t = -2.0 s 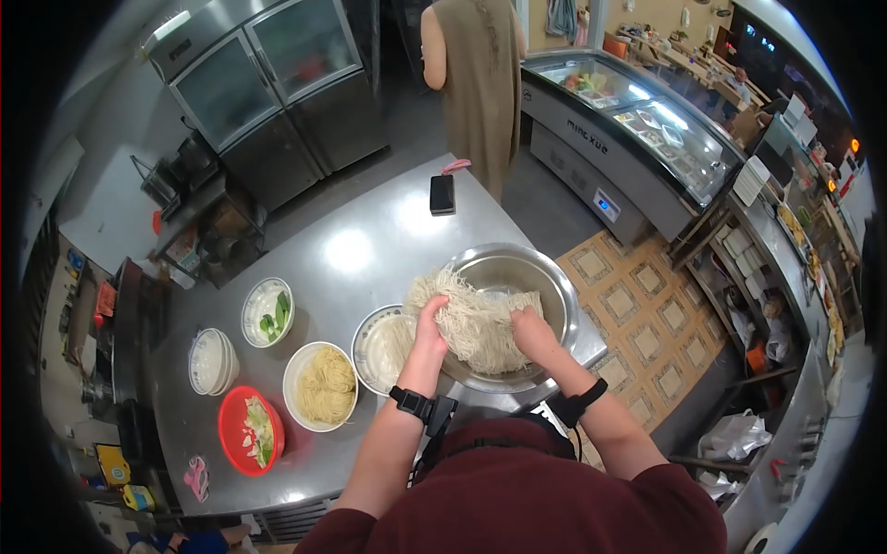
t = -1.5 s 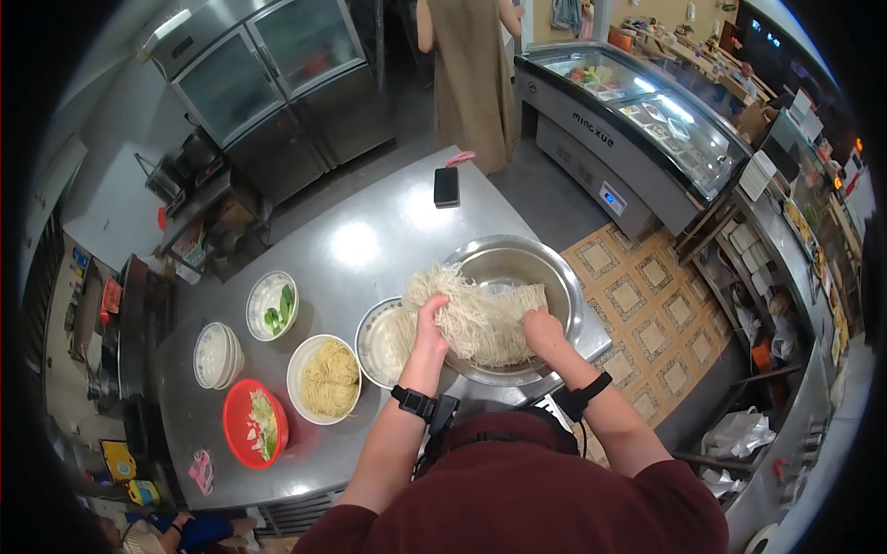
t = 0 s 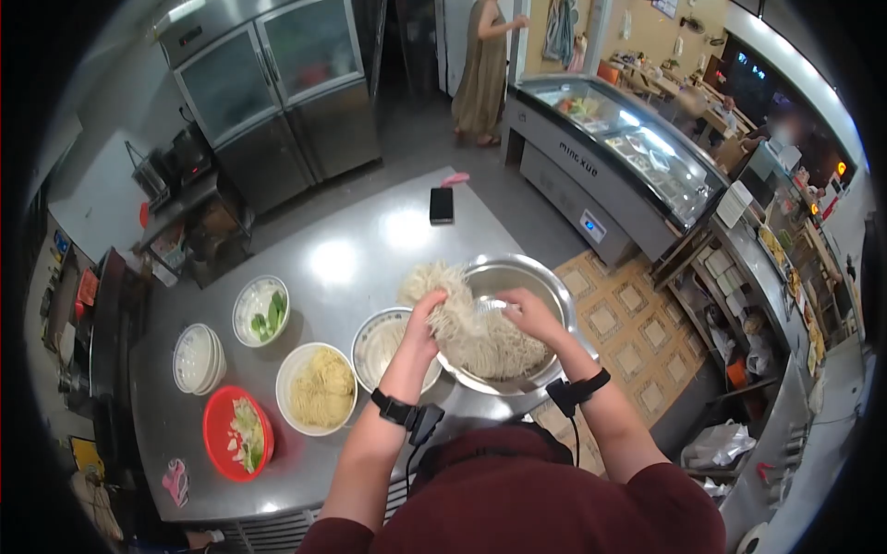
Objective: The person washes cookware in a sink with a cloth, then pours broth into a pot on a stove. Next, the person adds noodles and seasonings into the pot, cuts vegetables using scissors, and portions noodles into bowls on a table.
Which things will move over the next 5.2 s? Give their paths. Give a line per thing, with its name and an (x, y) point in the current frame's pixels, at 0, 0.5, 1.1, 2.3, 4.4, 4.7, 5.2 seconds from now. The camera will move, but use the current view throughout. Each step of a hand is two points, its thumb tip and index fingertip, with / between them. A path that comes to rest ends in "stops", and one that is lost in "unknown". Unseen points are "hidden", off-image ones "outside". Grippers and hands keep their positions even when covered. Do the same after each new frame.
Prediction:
bunch of white noodles: (446, 301) (473, 314) (459, 316) (406, 481) hidden outside hidden
left hand: (439, 294)/(454, 289) (461, 297)/(477, 299) (444, 298)/(458, 296) (389, 475)/(402, 453) unknown
right hand: (502, 316)/(498, 295) (493, 302)/(495, 298) (497, 309)/(501, 301) (518, 321)/(516, 315) unknown

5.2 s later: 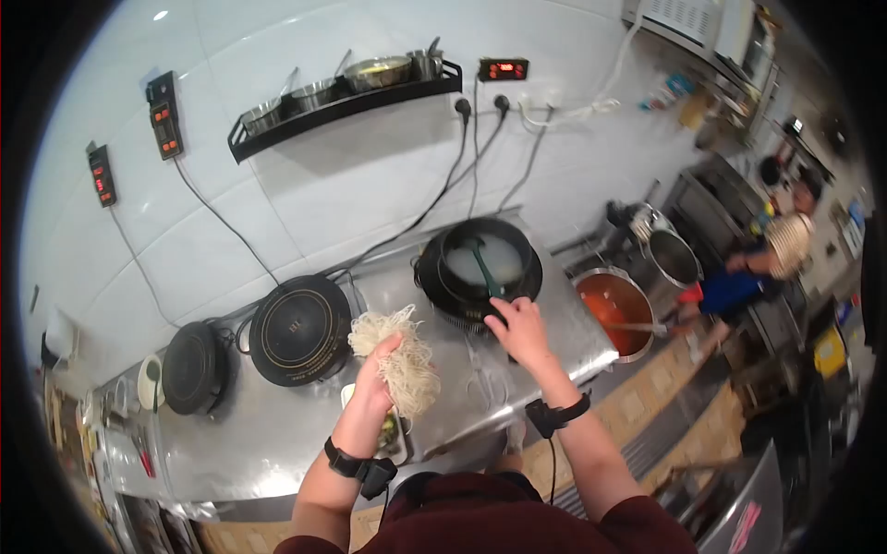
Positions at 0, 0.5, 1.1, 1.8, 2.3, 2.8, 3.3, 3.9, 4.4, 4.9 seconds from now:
bunch of white noodles: (399, 360) (480, 260) (487, 260) (481, 266) stops
dark green ladle: (486, 271) (527, 246) (522, 245) (519, 253) (512, 263) (512, 252) (511, 235) stops
small steel seasoning cup: (316, 94) (316, 94) (316, 94) (316, 94) (330, 92) (355, 188) (413, 351) (422, 332) (444, 313) (453, 328)
small metal spoon: (341, 65) (341, 65) (341, 65) (341, 65) (343, 72) (374, 162) (436, 323) (453, 347) (483, 296) (505, 251)
left hand: (398, 333)/(411, 332) (478, 237)/(476, 240) (478, 243)/(477, 236) (435, 168)/(422, 148) (342, 95)/(285, 79) unknown
right hand: (498, 322)/(498, 305) (553, 274)/(548, 252) (557, 274)/(547, 252) (555, 288)/(545, 266) (549, 295)/(541, 275) unknown

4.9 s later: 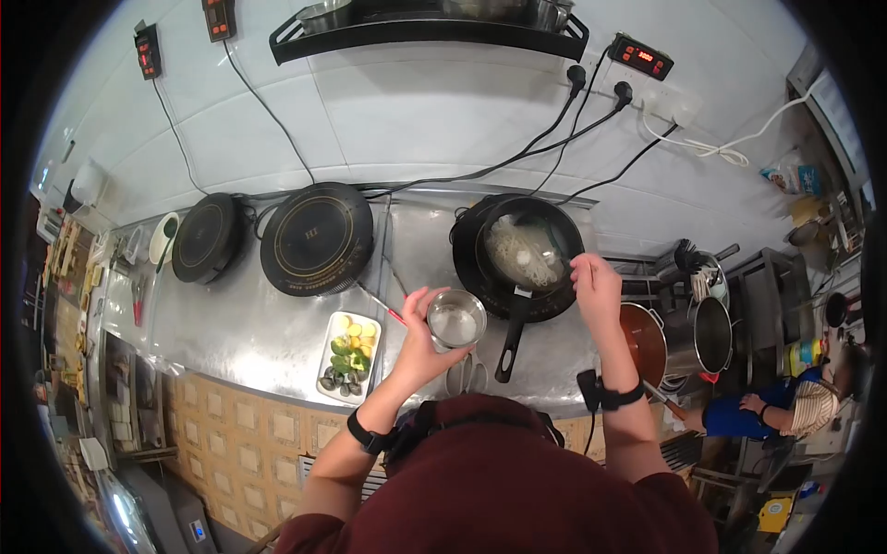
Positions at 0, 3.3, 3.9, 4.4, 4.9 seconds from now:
small steel seasoning cup: (455, 320) (391, 2) stops
small steel seasoning cup: (324, 17) outside (421, 328) (433, 332) (450, 328)
small metal spoon: hidden outside (457, 325) (453, 369) (496, 335)
left hand: (470, 345)/(427, 289) outside (433, 351)/(381, 303) (446, 365)/(393, 307) (470, 358)/(416, 293)
right hand: (583, 259)/(576, 270) (564, 322)/(556, 315) (479, 345)/(472, 317) (489, 385)/(484, 384) (546, 327)/(526, 338)

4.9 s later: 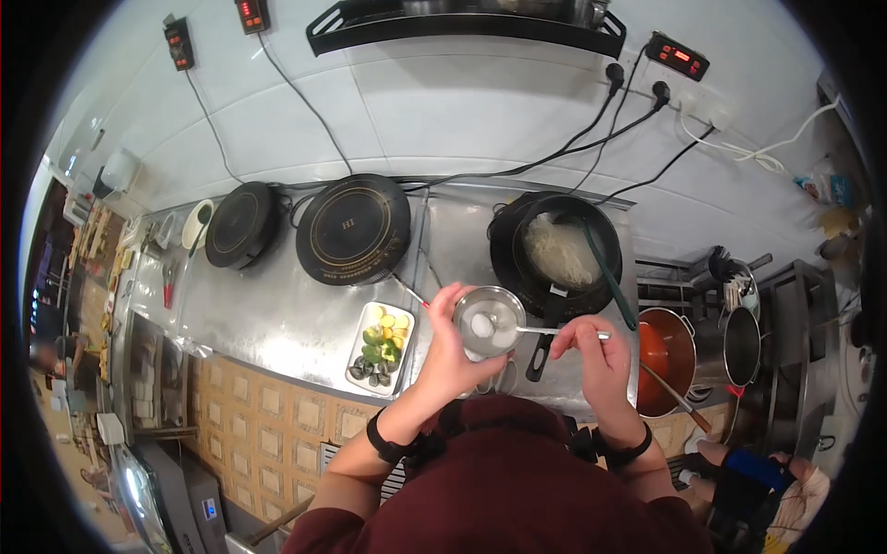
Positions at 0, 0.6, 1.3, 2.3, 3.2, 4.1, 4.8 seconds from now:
small steel seasoning cup: (488, 321) (512, 324) (364, 4) hidden hidden hidden hidden
small metal spoon: (535, 330) (545, 326) outside hidden hidden hidden hidden
gray kitchen scissors: (500, 377) (500, 377) (500, 377) (500, 377) (507, 372) (388, 395) (380, 393)
broccoli floret: hidden hidden hidden (371, 343) (361, 327) (361, 343) (365, 338)
left hand: (507, 352)/(459, 285) (521, 352)/(494, 282) outside (353, 373)/(349, 368) (360, 340)/(359, 333) (344, 353)/(350, 342) (349, 345)/(356, 335)
right hand: (585, 325)/(565, 334) (564, 322)/(552, 313) (624, 341)/(616, 332) (520, 382)/(511, 371) (507, 391)/(515, 373) (379, 404)/(393, 396) (369, 400)/(387, 403)

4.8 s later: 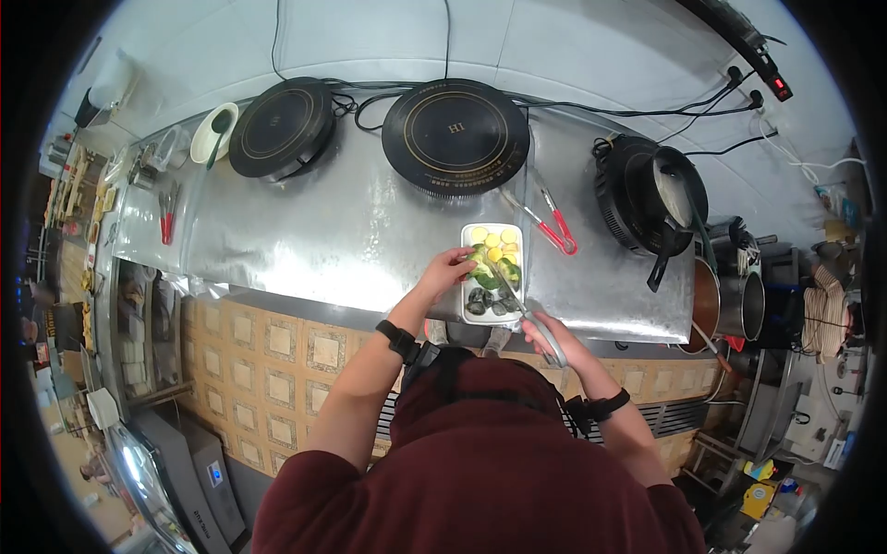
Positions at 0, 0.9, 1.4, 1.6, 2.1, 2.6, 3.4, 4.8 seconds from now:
gray kitchen scissors: (528, 316) (534, 328) (507, 292) (511, 288) (506, 288) (524, 296) (530, 307) (567, 300)
left hand: (474, 262)/(475, 252) (464, 261)/(464, 250) (463, 256)/(466, 248) (466, 254)/(469, 246) (465, 252)/(472, 243) (467, 251)/(468, 239) (481, 251)/(476, 247) (496, 273)/(497, 247)
right hand: (522, 324)/(525, 328) (514, 314)/(518, 326) (502, 303)/(508, 313) (503, 301)/(509, 311) (507, 300)/(511, 309) (515, 304)/(518, 311) (522, 313)/(532, 316) (571, 284)/(557, 312)

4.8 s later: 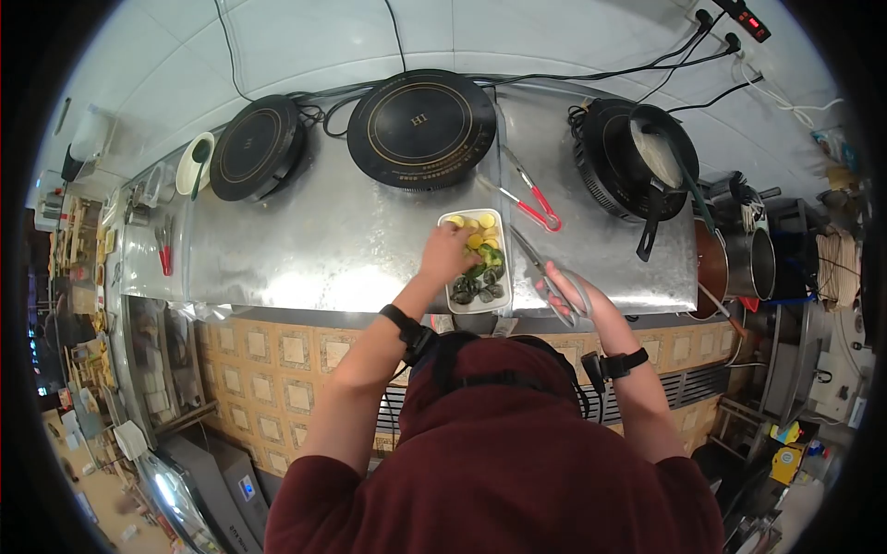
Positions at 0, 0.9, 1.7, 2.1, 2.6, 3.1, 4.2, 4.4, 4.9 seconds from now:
gray kitchen scissors: (547, 278) (522, 290) (538, 281) (530, 288) (534, 288) (519, 286) (511, 296) stops
broccoli floret: (491, 256) (476, 237) hidden hidden hidden hidden hidden hidden hidden
broccoli floret: (475, 270) (475, 270) (475, 270) (475, 269) (471, 253) (455, 244) stops
left hand: (475, 259)/(472, 232) (480, 245)/(475, 229) (441, 254)/(440, 236) (467, 275)/(473, 250) (470, 268)/(471, 254) (464, 252)/(464, 232) (459, 260)/(451, 227) (464, 260)/(459, 237) (453, 259)/(454, 239)
right hand: (548, 262)/(540, 292) (514, 298)/(525, 300) (533, 291)/(541, 300) (525, 299)/(538, 307) (530, 300)/(536, 304) (516, 315)/(524, 292) (502, 313)/(515, 303) (500, 306)/(515, 301) (516, 295)/(514, 312)

